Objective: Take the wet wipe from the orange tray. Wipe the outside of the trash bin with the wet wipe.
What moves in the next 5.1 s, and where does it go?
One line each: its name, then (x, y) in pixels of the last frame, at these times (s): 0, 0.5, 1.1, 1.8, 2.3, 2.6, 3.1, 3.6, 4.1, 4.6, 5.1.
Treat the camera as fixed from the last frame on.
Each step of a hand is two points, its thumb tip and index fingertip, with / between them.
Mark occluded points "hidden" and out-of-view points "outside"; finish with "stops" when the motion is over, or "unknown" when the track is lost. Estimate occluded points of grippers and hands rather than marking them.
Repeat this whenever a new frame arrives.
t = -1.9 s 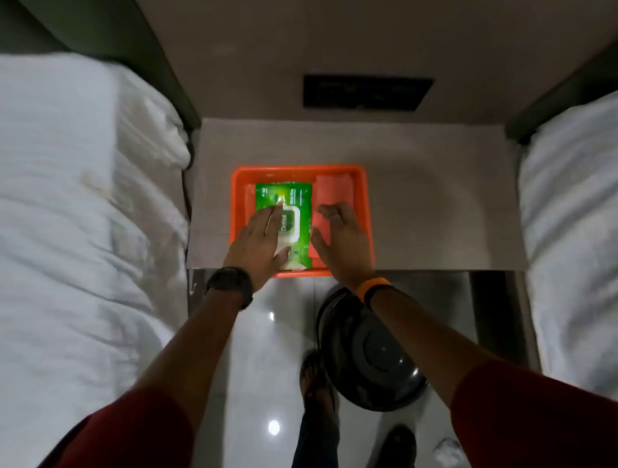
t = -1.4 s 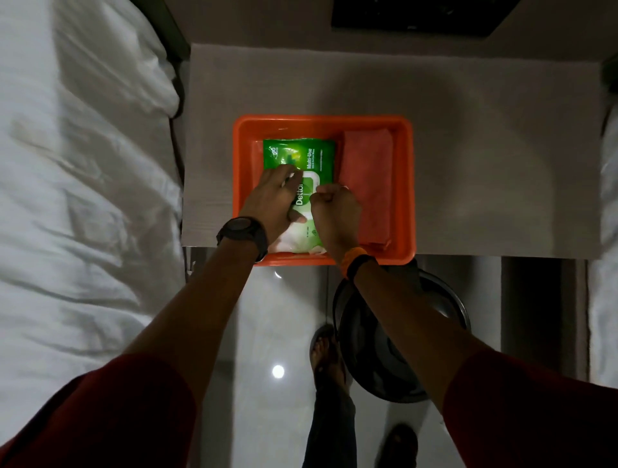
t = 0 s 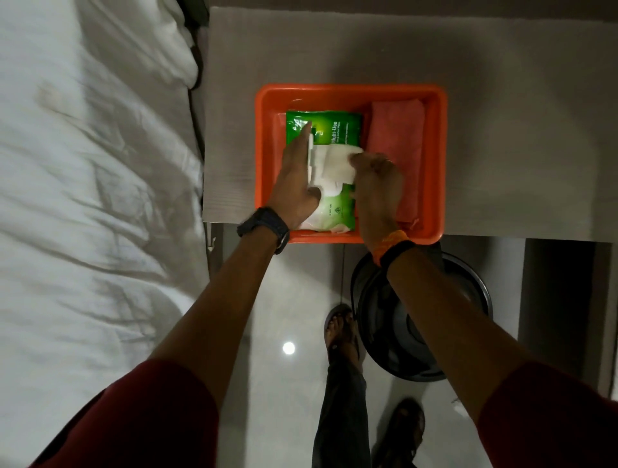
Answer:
green wet wipe pack: (323, 172) (318, 170) (300, 169) stops
white wet wipe: (338, 164) (427, 234) (511, 354) (525, 346) (516, 323) (434, 340) (420, 311) (433, 291) (423, 331) (452, 334) (444, 329)
black pedal trash bin: (422, 315) (422, 315) (422, 315) (422, 315) (404, 321) (380, 327) (372, 327) (385, 332) (397, 346) (407, 354) (406, 340)
left hand: (312, 198)/(310, 137) (333, 196)/(325, 161) (506, 380)/(507, 344) (520, 327)/(509, 322) (466, 365)/(472, 335) (399, 379)/(405, 362) (376, 376)/(378, 365) (399, 386)/(394, 366) (402, 392)/(404, 370) (411, 362)/(412, 339) (440, 351)/(431, 342)
right hand: (360, 160)/(358, 163) (440, 234)/(445, 235) (524, 354)/(512, 351) (539, 345)/(540, 336) (521, 336)/(509, 330) (433, 359)/(430, 333) (408, 329)/(417, 305) (414, 299)/(411, 281) (421, 351)/(412, 324) (441, 355)/(435, 331) (433, 349)/(425, 323)

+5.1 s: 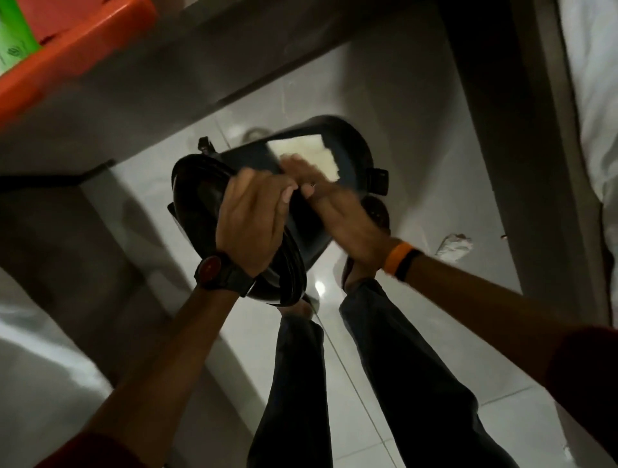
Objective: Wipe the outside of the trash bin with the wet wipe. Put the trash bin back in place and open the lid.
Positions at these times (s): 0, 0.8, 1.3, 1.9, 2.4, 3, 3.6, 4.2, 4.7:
white wet wipe: (305, 158) (368, 174) (370, 141) (376, 146) (379, 133) (369, 148) (326, 178) (369, 116) (375, 166)
black pedal trash bin: (277, 203) (296, 208) (307, 203) (297, 201) (296, 200) (298, 191) (293, 189) (292, 195) (283, 168)
left hand: (286, 184)/(286, 182) (250, 117)/(247, 173) (344, 207)/(325, 203) (277, 143)/(260, 173) (280, 136)/(263, 164) (262, 122)/(246, 144) (236, 127)/(222, 143) (250, 125)/(233, 145) (367, 227)/(372, 197)
right hand: (297, 191)/(281, 165) (364, 187)/(363, 156) (373, 149)/(371, 130) (375, 158)/(373, 140) (375, 137)/(376, 124) (368, 160)/(361, 134) (334, 211)/(314, 188) (376, 124)/(371, 118) (374, 225)/(368, 224)

